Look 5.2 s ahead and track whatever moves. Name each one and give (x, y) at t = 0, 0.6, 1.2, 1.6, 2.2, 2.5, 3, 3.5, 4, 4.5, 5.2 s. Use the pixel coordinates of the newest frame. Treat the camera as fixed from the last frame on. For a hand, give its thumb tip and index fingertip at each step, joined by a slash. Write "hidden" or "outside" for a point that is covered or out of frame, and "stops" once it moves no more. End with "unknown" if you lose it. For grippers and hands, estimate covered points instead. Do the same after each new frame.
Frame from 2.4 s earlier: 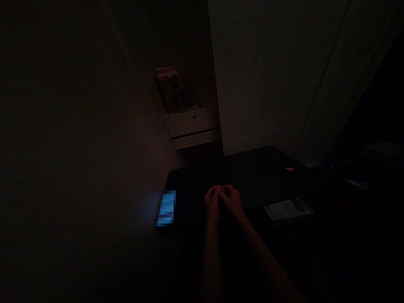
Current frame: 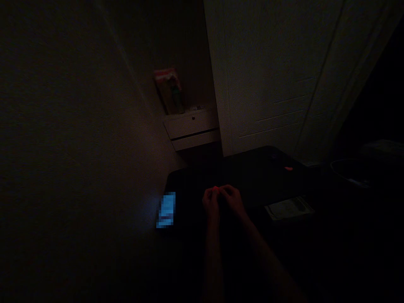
right hand: (219, 188)/(218, 191) (216, 190)/(216, 190) (221, 189)/(219, 191) (224, 187)/(222, 191) (222, 186)/(219, 184) (223, 188)/(219, 182) (217, 193)/(215, 188) (218, 192)/(216, 189) (218, 189)/(215, 187) (219, 187)/(217, 186) (220, 188)/(218, 188)

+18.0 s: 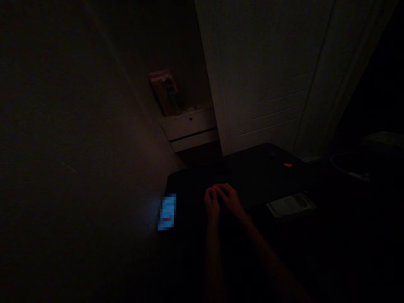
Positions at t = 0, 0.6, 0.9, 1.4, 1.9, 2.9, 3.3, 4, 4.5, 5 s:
right hand: (217, 189)/(214, 187) (219, 188)/(216, 189) (219, 187)/(218, 190) (219, 186)/(220, 194) (217, 189)/(218, 190) (219, 190)/(218, 193) (219, 190)/(219, 191) (221, 188)/(220, 190) (222, 184)/(221, 185) (217, 189)/(216, 187)

